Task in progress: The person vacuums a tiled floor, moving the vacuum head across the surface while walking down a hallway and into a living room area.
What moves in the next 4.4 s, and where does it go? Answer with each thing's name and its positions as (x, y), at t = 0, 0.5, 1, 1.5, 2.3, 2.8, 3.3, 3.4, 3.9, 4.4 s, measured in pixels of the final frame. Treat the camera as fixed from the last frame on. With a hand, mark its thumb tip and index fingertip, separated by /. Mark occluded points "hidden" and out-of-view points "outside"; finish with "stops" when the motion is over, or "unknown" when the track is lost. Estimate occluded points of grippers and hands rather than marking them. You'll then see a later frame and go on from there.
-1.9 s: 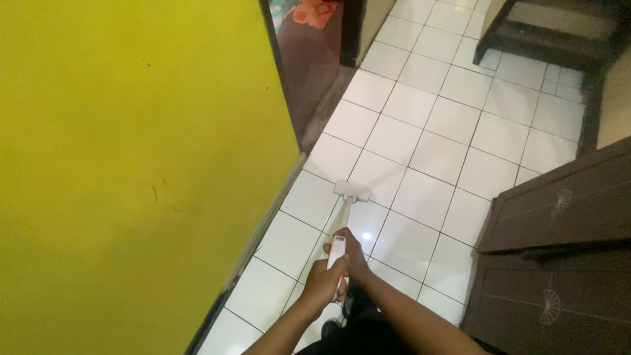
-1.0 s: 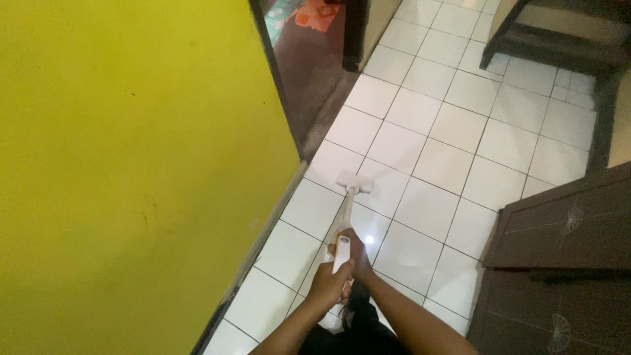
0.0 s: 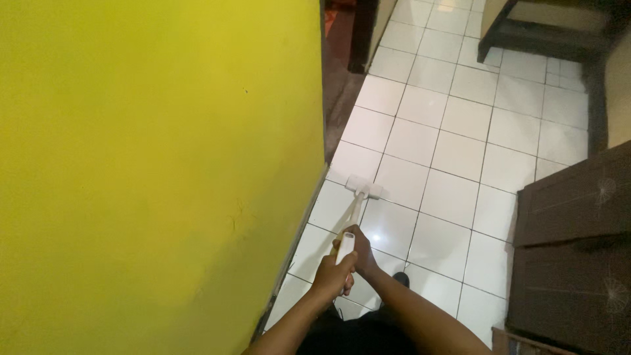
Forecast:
white stick vacuum cleaner: (351, 224) (343, 232) (341, 242) (342, 234) (340, 229) (337, 233) (338, 226) (337, 228) (343, 209) (342, 205)
left hand: (355, 253)/(351, 270) (349, 266)/(346, 284) (349, 278)/(347, 297) (351, 266)/(349, 280) (349, 260)/(346, 275) (347, 270)/(343, 287) (349, 261)/(344, 278) (348, 265)/(345, 283) (351, 241)/(349, 258) (351, 233)/(349, 249)
right hand: (337, 244)/(344, 236) (328, 252)/(338, 242) (328, 261)/(337, 252) (332, 252)/(340, 242) (331, 247)/(339, 240) (328, 255)/(333, 243) (328, 248)/(336, 238) (330, 250)/(331, 242) (334, 231)/(338, 221) (330, 225)/(337, 217)

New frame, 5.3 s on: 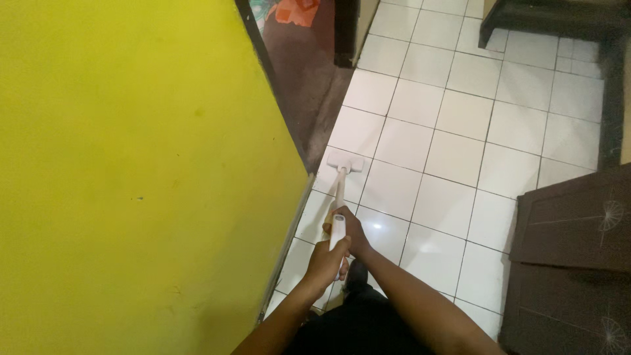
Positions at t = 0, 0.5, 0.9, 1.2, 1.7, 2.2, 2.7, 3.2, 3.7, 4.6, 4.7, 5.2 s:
white stick vacuum cleaner: (338, 204) (338, 212) (344, 201) (341, 221) (344, 203) (346, 196) (349, 197) (360, 168) (372, 141) (369, 129) (368, 130) (374, 128)
left hand: (348, 238)/(347, 254) (345, 248)/(344, 266) (353, 232)/(351, 249) (348, 260)/(346, 277) (350, 236)/(348, 253) (351, 229)/(348, 246) (360, 233)/(355, 250) (367, 198)/(364, 215) (382, 167)/(379, 183) (382, 151)/(380, 169) (380, 153)/(378, 171) (386, 148)/(386, 165)
right hand: (326, 226)/(333, 216) (324, 234)/(333, 225) (331, 221)/(338, 214) (326, 243)/(334, 232) (328, 222)/(337, 214) (330, 217)/(339, 208) (334, 220)/(342, 211) (355, 182)/(349, 185) (357, 167)/(364, 160) (358, 157)/(362, 150) (355, 159)/(362, 151) (361, 154)/(367, 148)

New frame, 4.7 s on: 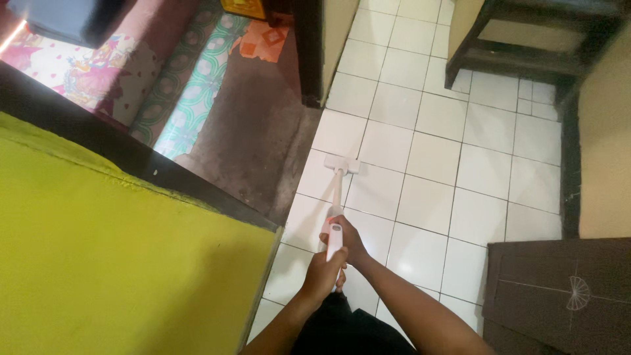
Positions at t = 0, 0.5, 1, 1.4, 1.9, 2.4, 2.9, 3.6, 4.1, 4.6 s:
white stick vacuum cleaner: (334, 212) (340, 212) (332, 220) (335, 208) (335, 222) (335, 209) (341, 206) (346, 204) (355, 202) (365, 181)
left hand: (344, 249)/(343, 267) (350, 245)/(350, 262) (346, 257)/(347, 276) (350, 240)/(352, 256) (353, 260)/(354, 278) (348, 245)/(349, 262) (354, 243)/(352, 260) (354, 245)/(353, 259) (364, 244)/(361, 259) (378, 212)/(376, 227)
right hand: (323, 236)/(330, 226) (328, 234)/(335, 225) (324, 246)/(329, 234) (326, 231)/(331, 220) (327, 240)/(328, 233) (324, 231)/(328, 222) (340, 215)/(334, 218) (336, 229)/(338, 222) (341, 225)/(345, 216) (362, 190)/(357, 194)

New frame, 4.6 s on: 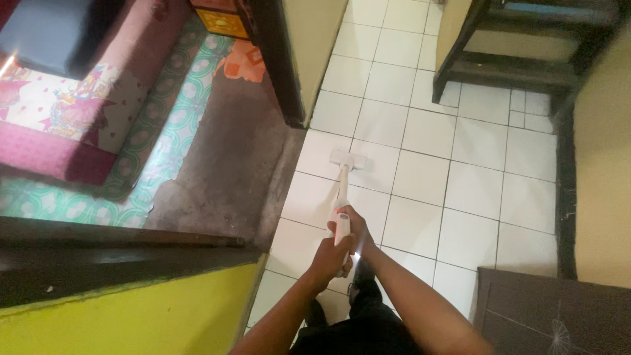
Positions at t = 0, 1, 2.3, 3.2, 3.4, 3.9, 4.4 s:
white stick vacuum cleaner: (341, 203) (351, 202) (369, 188) (378, 203) (379, 196) (382, 198) (386, 187)
left hand: (351, 239)/(351, 254) (361, 233)/(360, 251) (386, 212)/(383, 226) (393, 233)/(389, 249) (397, 222)/(392, 235) (396, 227)/(392, 242) (403, 210)/(397, 225)
right hand: (342, 211)/(338, 215) (336, 224)/(345, 219) (358, 206)/(362, 201) (361, 221)/(369, 214) (365, 213)/(372, 208) (364, 215)/(371, 209) (371, 202)/(377, 199)

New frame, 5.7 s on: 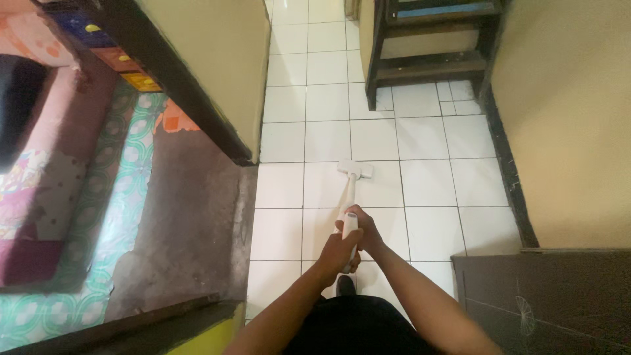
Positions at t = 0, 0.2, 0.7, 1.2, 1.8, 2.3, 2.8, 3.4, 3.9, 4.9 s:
white stick vacuum cleaner: (348, 206) (349, 210) (359, 212) (366, 226) (374, 230) (376, 225) (384, 226) (379, 236) (369, 232) (399, 209)
left hand: (360, 231)/(358, 246) (359, 237)/(357, 253) (371, 240)/(368, 254) (377, 258)/(373, 276) (380, 263)/(375, 281) (381, 254)/(376, 271) (388, 255)/(383, 272) (382, 272)/(377, 285) (365, 271)/(357, 282) (407, 236)/(399, 254)
right hand: (338, 223)/(345, 218) (341, 226)/(345, 222) (348, 228)/(354, 224) (352, 241)/(359, 237) (358, 245)/(362, 241) (358, 237)/(366, 234) (366, 239)/(375, 235) (366, 253)/(373, 243) (355, 249)/(365, 242) (386, 226)/(390, 222)

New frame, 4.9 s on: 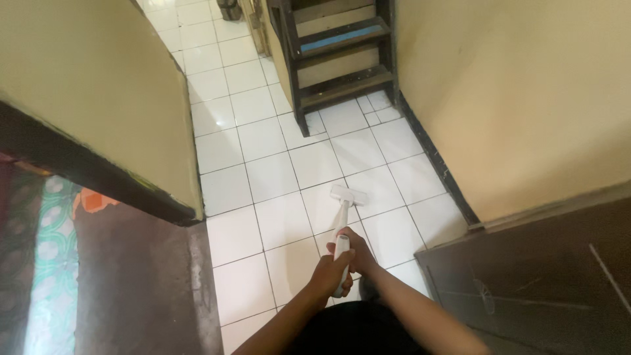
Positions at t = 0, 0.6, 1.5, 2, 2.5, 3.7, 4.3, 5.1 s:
white stick vacuum cleaner: (341, 227) (363, 226) (367, 211) (377, 214) (380, 207) (391, 199) (399, 202) (401, 200)
left hand: (351, 251)/(350, 270) (382, 248)/(385, 267) (381, 233)/(384, 251) (394, 235)/(397, 254) (394, 226)/(397, 245) (405, 218)/(405, 236) (412, 221)/(411, 240) (414, 221)/(412, 238)
right hand: (336, 245)/(338, 241) (352, 250)/(357, 241) (351, 234)/(358, 228) (360, 237)/(367, 230) (363, 228)/(370, 220) (374, 218)/(380, 212) (380, 220)/(387, 217) (383, 218)/(390, 213)

